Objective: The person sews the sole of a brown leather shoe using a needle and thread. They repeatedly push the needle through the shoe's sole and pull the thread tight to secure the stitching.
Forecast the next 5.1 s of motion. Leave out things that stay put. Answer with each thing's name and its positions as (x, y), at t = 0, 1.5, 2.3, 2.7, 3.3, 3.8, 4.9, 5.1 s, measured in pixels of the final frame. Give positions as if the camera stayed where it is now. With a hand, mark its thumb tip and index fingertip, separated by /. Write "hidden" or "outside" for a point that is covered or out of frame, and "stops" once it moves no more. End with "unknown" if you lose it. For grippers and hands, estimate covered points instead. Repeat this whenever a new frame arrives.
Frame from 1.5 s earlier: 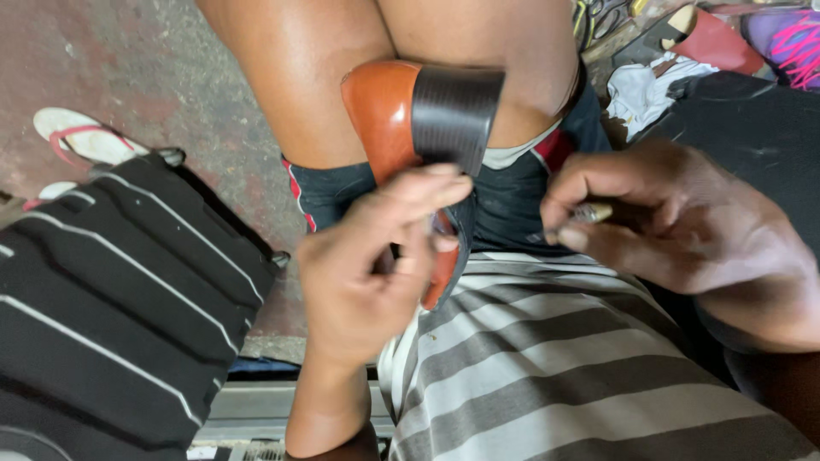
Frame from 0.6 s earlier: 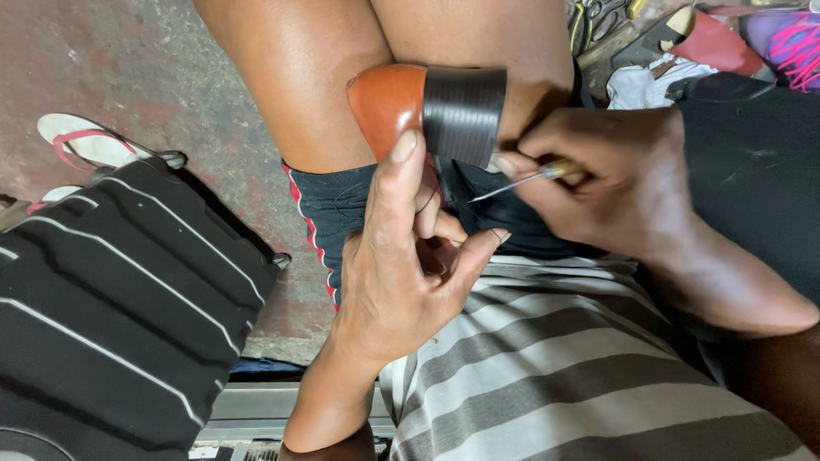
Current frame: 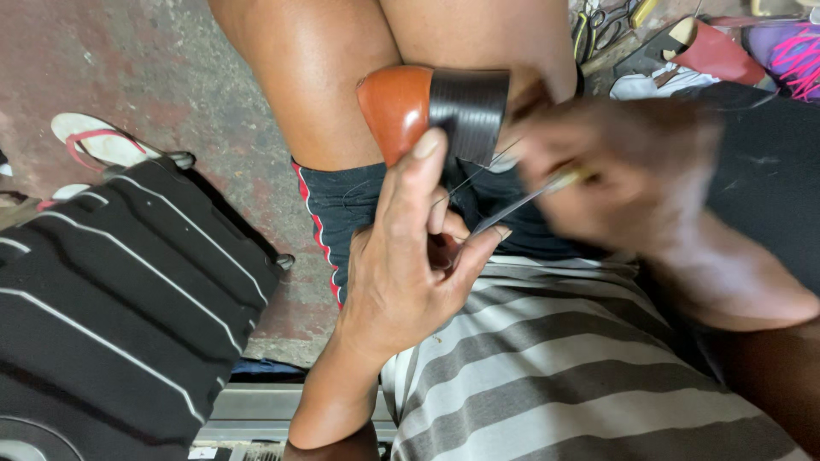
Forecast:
brown leather block-heel shoe: (429, 147) (438, 175) (431, 178) (426, 178) (422, 178) (418, 181) (426, 187) (428, 191)
sewing awl with yellowish handle: (548, 187) (534, 205) (519, 192) (551, 173) (591, 149) hidden (611, 145) (596, 138)
black sewing thread: (468, 179) (519, 195) (510, 171) (528, 55) (532, 115) hidden (493, 201) (537, 133)
left hand: (496, 231)/(422, 133) (435, 225)/(421, 183) (313, 203)/(292, 210) (430, 209)/(395, 183) (394, 206)/(379, 247) (421, 214)/(397, 204) (421, 208)/(366, 239) (422, 210)/(359, 244)
right hand: (532, 150)/(538, 143) (473, 267)/(543, 125) (458, 252)/(508, 90) (559, 233)/(600, 100) (563, 174)/(573, 168) (735, 116)/(699, 131) (607, 160)/(594, 179) (578, 146)/(570, 167)

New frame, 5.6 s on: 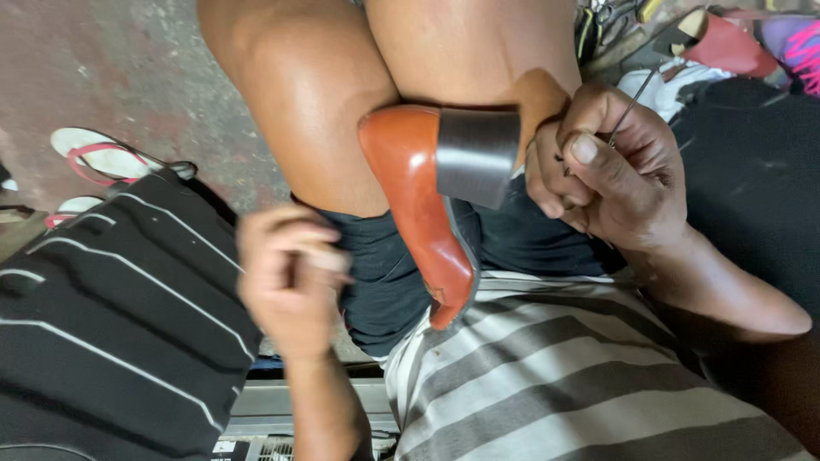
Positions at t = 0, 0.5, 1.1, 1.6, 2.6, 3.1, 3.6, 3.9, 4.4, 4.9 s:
brown leather block-heel shoe: (428, 205) (413, 198) (409, 236) (416, 233) (421, 212) (427, 202) (426, 207) (424, 204) (417, 204) (415, 197)
sewing awl with yellowish handle: (610, 138) (676, 128) (567, 224) (498, 241) (526, 201) (515, 205) (519, 198) (521, 195) (504, 198) (496, 192)
black sewing thread: (553, 154) hidden hidden hidden (308, 181) stops
left hand: (330, 228)/(326, 236) (447, 232)/(425, 229) (391, 271)/(366, 185) (405, 267)/(390, 209) (436, 244)/(402, 188) (437, 226)/(401, 200) (431, 229)/(397, 200) (424, 228)/(401, 197) (421, 228)/(392, 210) (416, 214)/(392, 196)
right hand: (587, 138)/(584, 166) (744, 89)/(657, 123) (576, 221)/(568, 211) (479, 240)/(463, 227) (516, 205)/(514, 194) (507, 207)/(509, 201) (514, 223)/(524, 192) (528, 221)/(558, 205) (509, 224)/(536, 201) (498, 218)/(527, 197)

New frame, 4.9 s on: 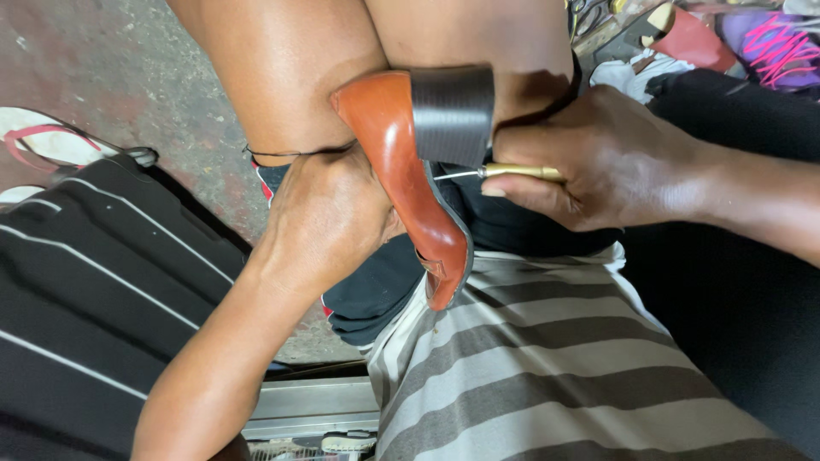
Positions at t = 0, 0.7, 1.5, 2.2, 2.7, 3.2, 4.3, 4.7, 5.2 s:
brown leather block-heel shoe: (410, 177) (431, 180) (419, 192) (415, 190) (421, 189) (418, 190) (411, 177) (402, 179) (402, 186)
sewing awl with yellowish handle: (497, 170) (525, 162) (513, 173) (508, 172) (510, 177) (503, 189) (574, 200) (579, 183) (599, 186)
black sewing thread: (290, 154) (283, 219) (333, 219) (375, 219) hidden hidden (466, 199) (451, 191) (459, 198)
left hand: (411, 193)/(387, 175) (282, 229)/(234, 211) (352, 211)/(365, 191) (402, 211)/(397, 193) (384, 217)/(377, 214) (459, 199)/(419, 209) (451, 201)/(417, 189) (450, 206)/(387, 186) (441, 212)/(335, 179)
right hand: (499, 197)/(528, 175) (523, 181)/(523, 172) (516, 180)/(510, 176) (508, 185)/(507, 174) (519, 190)/(513, 184) (514, 209)/(524, 195) (598, 205)/(589, 215) (600, 191)/(589, 197) (620, 192)/(610, 202)

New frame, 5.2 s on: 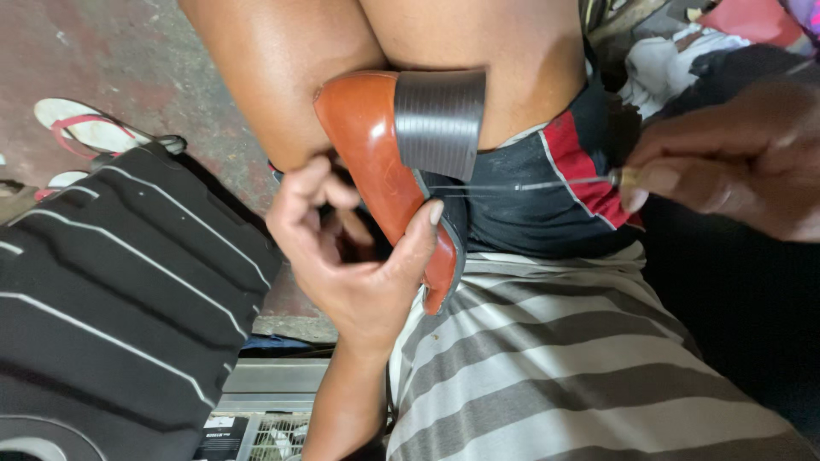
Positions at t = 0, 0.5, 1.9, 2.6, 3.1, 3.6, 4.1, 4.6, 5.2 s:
brown leather block-heel shoe: (397, 179) (399, 167) (410, 168) (405, 158) (400, 152) (399, 150) (412, 154) (417, 155) (439, 188)
sewing awl with yellowish handle: (615, 178) (601, 186) (601, 191) (520, 212) (523, 178) (771, 18) (561, 187) (519, 204) (537, 214)
black sewing thread: (469, 190) (472, 182) hidden (437, 221) (473, 201) (523, 48) (522, 96) (529, 85) (563, 64)
left hand: (439, 205)/(329, 173) (477, 195)/(467, 184) (438, 212)/(453, 166) (464, 221)/(425, 108) (472, 212)/(428, 119) (478, 222)/(454, 118) (491, 212)/(422, 102) (489, 214)/(448, 119) (415, 208)/(388, 165)
right hand: (636, 185)/(627, 195) (623, 197)/(616, 204) (536, 222)/(539, 206) (477, 228)/(469, 203) (495, 160)/(517, 153) outside (559, 201)/(563, 144) (520, 216)/(521, 149) (463, 271)/(504, 138)

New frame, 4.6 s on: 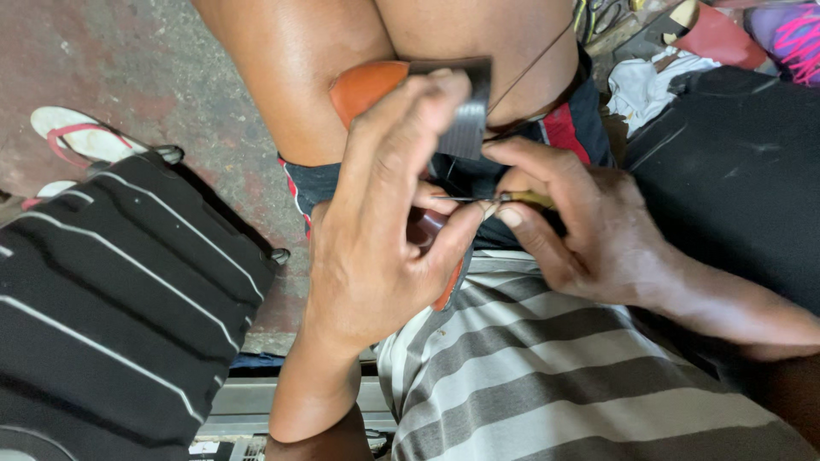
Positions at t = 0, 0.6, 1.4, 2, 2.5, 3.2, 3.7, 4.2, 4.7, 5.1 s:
brown leather block-heel shoe: (413, 141) (432, 180) (425, 170) (412, 172) (408, 171) (410, 181) (411, 164) (411, 208) (409, 215) (408, 229)
sewing awl with yellowish handle: (507, 197) (524, 203) (501, 189) (561, 140) (612, 128) (583, 107) (582, 98) (760, 89) (560, 190) (481, 205)
black sewing thread: (515, 82) (546, 65) (547, 77) (514, 108) (521, 98) (532, 83) (519, 75) hidden hidden hidden
left hand: (479, 201)/(442, 103) (409, 201)/(384, 158) (284, 198)/(259, 187) (406, 198)/(386, 217) (394, 200)/(375, 189) (403, 193)/(367, 209) (424, 204)/(399, 185) (345, 200)/(372, 171) (330, 206)/(354, 160) (336, 210)/(367, 181)
right hand: (508, 210)/(509, 145) (455, 261)/(493, 131) (441, 249)/(465, 103) (499, 201)/(551, 77) (561, 165)/(563, 166) (574, 117)/(569, 155) (586, 74)/(571, 116) outside/(762, 8) (552, 196)/(557, 187) (472, 210)/(462, 189)

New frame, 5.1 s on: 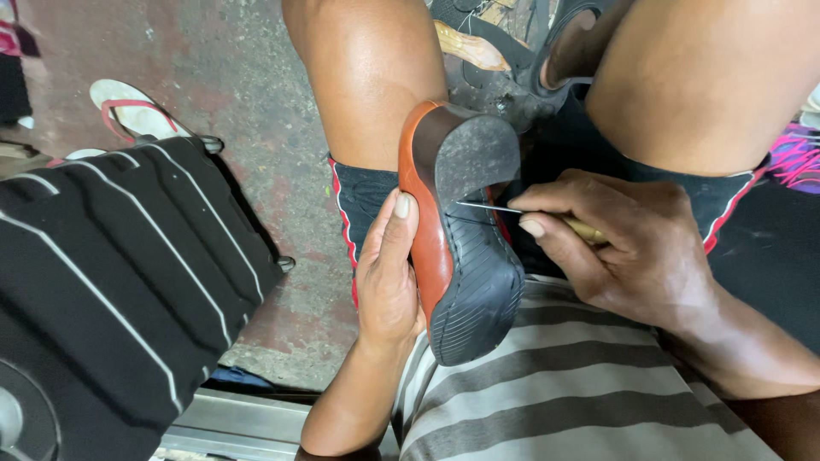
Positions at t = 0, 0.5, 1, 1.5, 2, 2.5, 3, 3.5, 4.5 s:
brown leather block-heel shoe: (459, 230) (459, 223) (454, 211) (451, 223) (449, 225) (450, 220) (447, 210) (451, 205) (447, 194)
sewing awl with yellowish handle: (538, 215) (540, 219) (552, 215) (533, 220) (530, 229) (536, 227) (526, 217) (507, 209) (518, 195)
left hand: (398, 200)/(430, 182) (413, 208)/(436, 213) (442, 216)/(438, 197) (402, 213)/(421, 202) (402, 211)/(423, 189) (409, 212)/(423, 193) (438, 215)/(440, 199) (448, 207)/(443, 190) (448, 199)/(439, 182)
right hand: (528, 219)/(525, 198) (526, 223)/(523, 207) (536, 213)/(565, 206) (511, 221)/(527, 210) (518, 232)/(548, 225) (520, 227)/(549, 221) (518, 225)/(554, 225) (506, 225)/(543, 214) (524, 215)/(543, 216)

